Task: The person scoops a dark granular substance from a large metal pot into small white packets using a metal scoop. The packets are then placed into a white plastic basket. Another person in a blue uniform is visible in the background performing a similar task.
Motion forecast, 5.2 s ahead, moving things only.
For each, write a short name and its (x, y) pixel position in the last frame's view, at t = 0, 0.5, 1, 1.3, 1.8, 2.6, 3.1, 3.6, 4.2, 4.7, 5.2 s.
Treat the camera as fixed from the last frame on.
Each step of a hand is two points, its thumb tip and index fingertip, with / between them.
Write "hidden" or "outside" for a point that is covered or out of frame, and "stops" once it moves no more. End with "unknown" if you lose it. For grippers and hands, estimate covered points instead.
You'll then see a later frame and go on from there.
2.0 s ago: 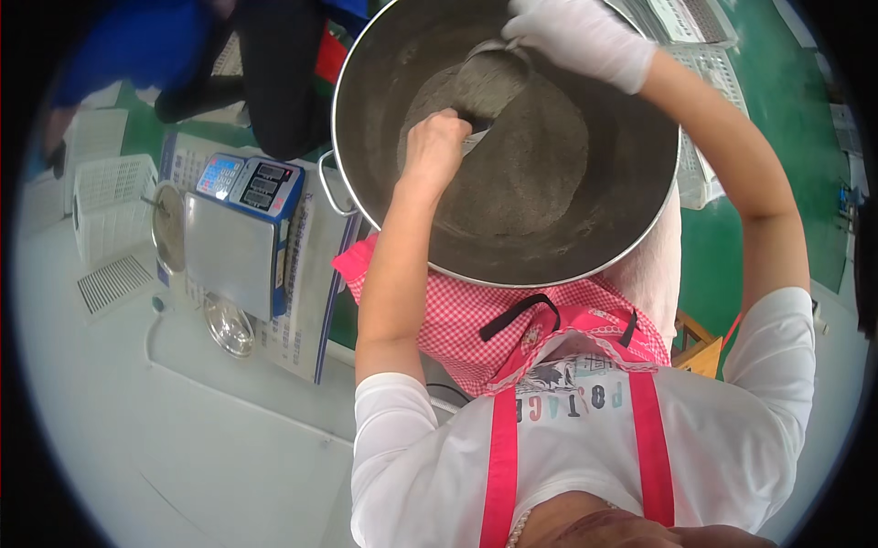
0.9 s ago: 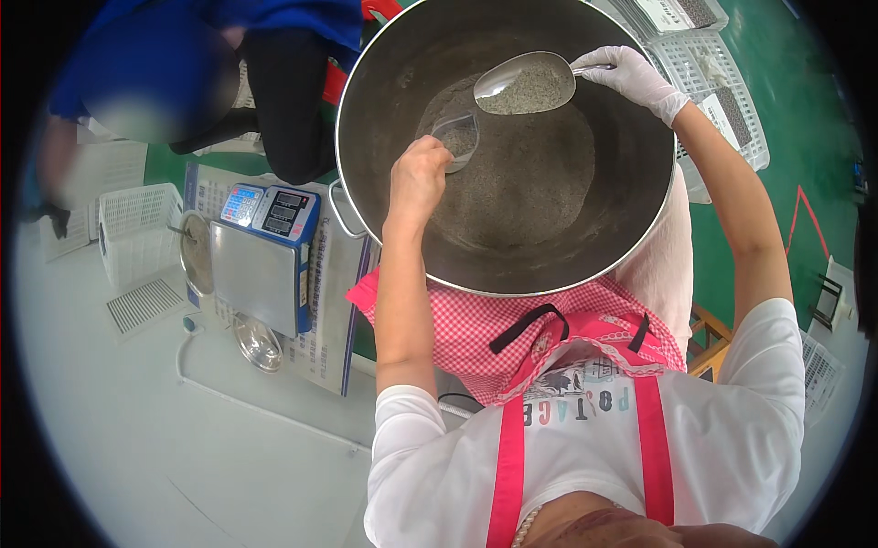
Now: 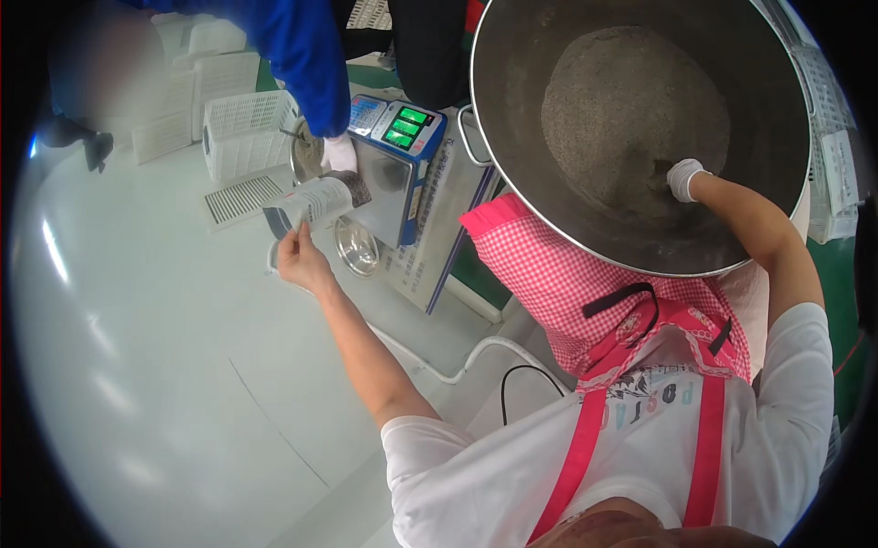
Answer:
white and black pouch: (318, 201) (338, 194) (336, 205) stops
white and black pouch: (840, 167) (840, 167) (840, 167) (840, 167) (840, 167) (840, 167) hidden (816, 120) (645, 127) (661, 119) (642, 117)
left hand: (304, 225)/(298, 225) (310, 220)/(304, 221) (326, 197)/(317, 186) (653, 182)/(652, 169) (623, 141)/(617, 131) (608, 125)/(615, 110) (602, 131)/(609, 118) (643, 129)/(643, 119) (653, 138)/(656, 145) (659, 142)/(655, 147) (638, 149)/(635, 148)
right hand: (684, 190)/(684, 186) (677, 193)/(684, 189) (672, 196)/(682, 191) (657, 197)/(665, 196) (642, 67)/(624, 61) (813, 166)/(833, 152) (834, 172)/(839, 182) (803, 143)/(809, 139) (650, 139)/(654, 127) (651, 125)/(640, 133) (651, 155)/(655, 154)

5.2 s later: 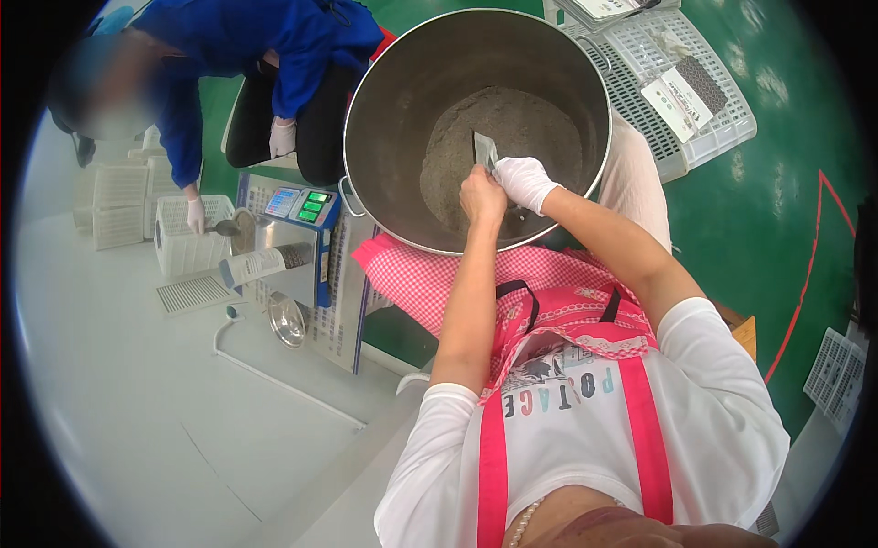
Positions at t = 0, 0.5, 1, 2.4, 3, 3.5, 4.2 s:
white and black pouch: (486, 152) (484, 144) (501, 134) (505, 191) (459, 173) (491, 206) (424, 134)
left hand: (487, 177)/(486, 177) (481, 168)/(478, 165) (532, 181)/(531, 182) (431, 154)/(440, 174) (409, 166)/(418, 167) (482, 222)/(486, 212) (425, 163)/(435, 155)
right hand: (502, 180)/(507, 179) (503, 148)/(491, 169) (479, 97)/(464, 93) (489, 190)/(468, 183) (514, 177)/(489, 166) (512, 206)/(480, 197) (537, 235)/(551, 241)

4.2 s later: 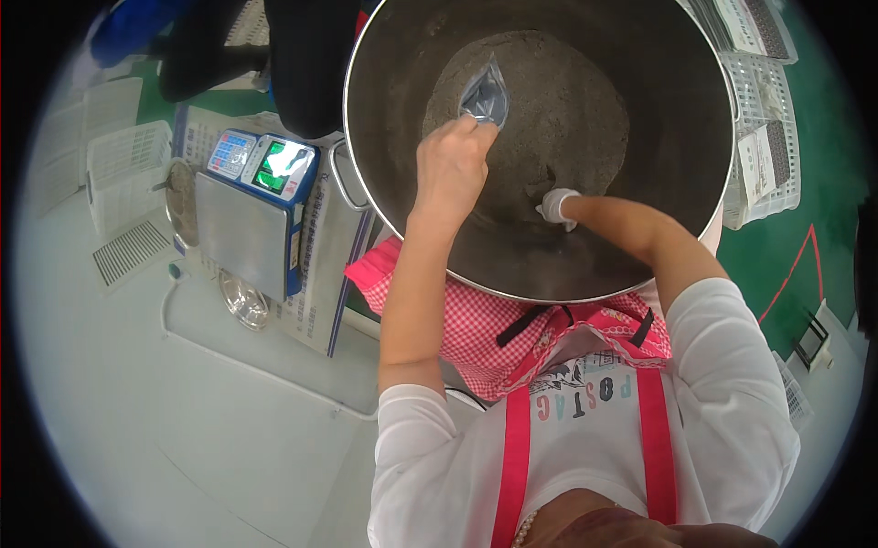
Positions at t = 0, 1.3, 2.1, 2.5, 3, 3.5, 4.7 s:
metal scoop: (543, 192) (554, 72) (510, 109) (515, 54) (554, 128) (557, 116) (542, 71)
white and black pouch: (484, 99) (458, 108) (516, 135) (503, 116) (476, 96) (469, 95) (502, 123)
left hand: (474, 140)/(491, 133) (443, 130)/(456, 122) (494, 139)/(508, 135) (485, 136)/(492, 134) (460, 121)/(471, 118) (456, 124)/(466, 119) (479, 128)/(489, 124)
right hand: (546, 212)/(559, 221) (601, 50)/(596, 39) (546, 92)/(550, 85) (578, 32)/(589, 27) (575, 130)/(570, 121) (586, 94)/(586, 88) (613, 44)/(606, 38)

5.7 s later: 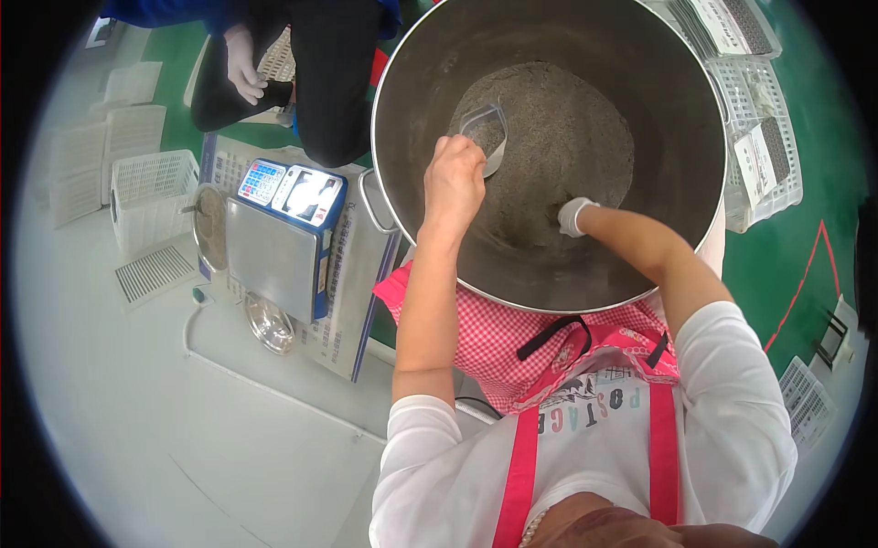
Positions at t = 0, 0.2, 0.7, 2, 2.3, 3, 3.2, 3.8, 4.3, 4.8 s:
white and black pouch: (484, 136) (491, 138) (501, 147) (252, 280) stops
white and black pouch: (761, 158) (761, 158) (761, 158) (754, 141) (760, 140) (546, 168) (542, 186) (542, 192) (549, 177) (555, 197)
left hand: (477, 163)/(482, 162) (481, 167)/(485, 166) (490, 167)/(492, 168) (342, 229)/(320, 213) (567, 227)/(569, 209) (541, 174)/(552, 162) (546, 178)/(552, 173) (554, 190)/(549, 194) (554, 193)/(552, 193) (543, 194)/(536, 191)
right hand: (565, 226)/(573, 217) (516, 203)/(513, 211) (582, 70)/(558, 69) (741, 150)/(747, 151) (760, 140)/(759, 142) (553, 186)/(548, 173) (560, 175)/(556, 163) (552, 171)/(545, 169) (546, 169)/(533, 177) (543, 185)/(542, 188)

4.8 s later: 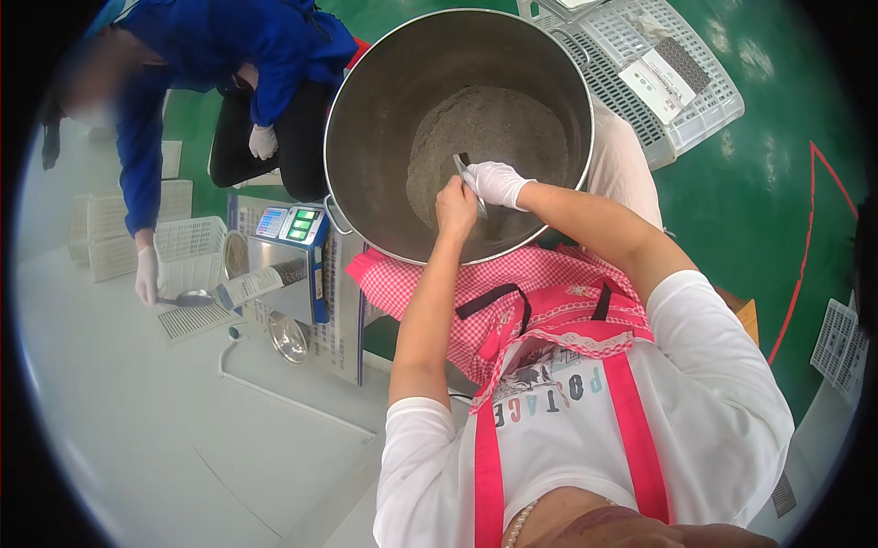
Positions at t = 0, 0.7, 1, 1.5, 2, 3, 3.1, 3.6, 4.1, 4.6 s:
metal scoop: (508, 203) (508, 203) (508, 203) (508, 203) (508, 203) (508, 203) (508, 203) (518, 206) (524, 116) (500, 162)
white and black pouch: (469, 181) (445, 147) (468, 136) (488, 146) (497, 192) (458, 166) (460, 181) (411, 136) (400, 134) (399, 144)
left hand: (466, 184)/(462, 183) (455, 174)/(451, 174) (504, 182)/(501, 184) (520, 204)/(517, 211) (419, 167)/(424, 180) (465, 195)/(462, 186) (452, 185)/(449, 180) (409, 158)/(410, 158) (403, 159)/(404, 155) (403, 164)/(407, 160)
right hand: (467, 177)/(472, 182) (462, 144)/(445, 151) (454, 128)/(440, 126) (452, 112)/(440, 107) (462, 204)/(447, 205) (471, 181)/(470, 168) (460, 173)/(459, 162) (533, 222)/(541, 214) (544, 108)/(541, 105) (527, 134)/(524, 132)

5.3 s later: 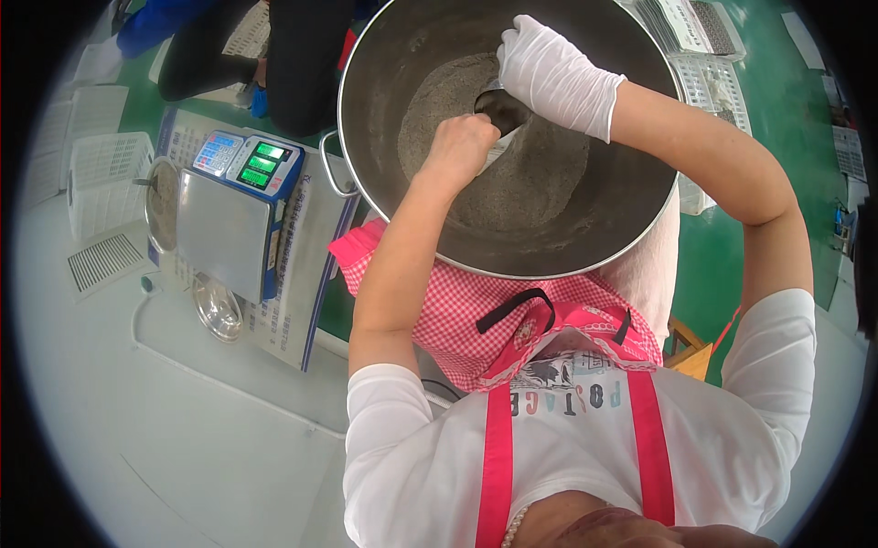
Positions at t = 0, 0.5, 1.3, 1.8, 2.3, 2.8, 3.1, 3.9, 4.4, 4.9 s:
metal scoop: (502, 105) (533, 41) (523, 144) (512, 80) (565, 40) (544, 148) (534, 187) stops
white and black pouch: (499, 140) (474, 109) (453, 102) (492, 127) (492, 101) (480, 99) (477, 108) (382, 128) (203, 233) (199, 264)
left hand: (478, 140)/(484, 143) (459, 132)/(468, 132) (441, 126)/(450, 124) (473, 127)/(482, 127) (477, 123)/(481, 120) (473, 125)/(476, 126) (465, 133)/(468, 134) (337, 146)/(329, 143) (179, 250)/(169, 257) (440, 181)/(441, 166)
right hand: (536, 81)/(538, 76) (582, 26)/(578, 23) (553, 121)/(548, 118) (553, 48)/(559, 46) (614, 31)/(611, 26) (537, 200)/(540, 198) (503, 161)/(505, 172) (684, 138)/(691, 126) (688, 138)/(689, 130) (691, 136)/(694, 132)

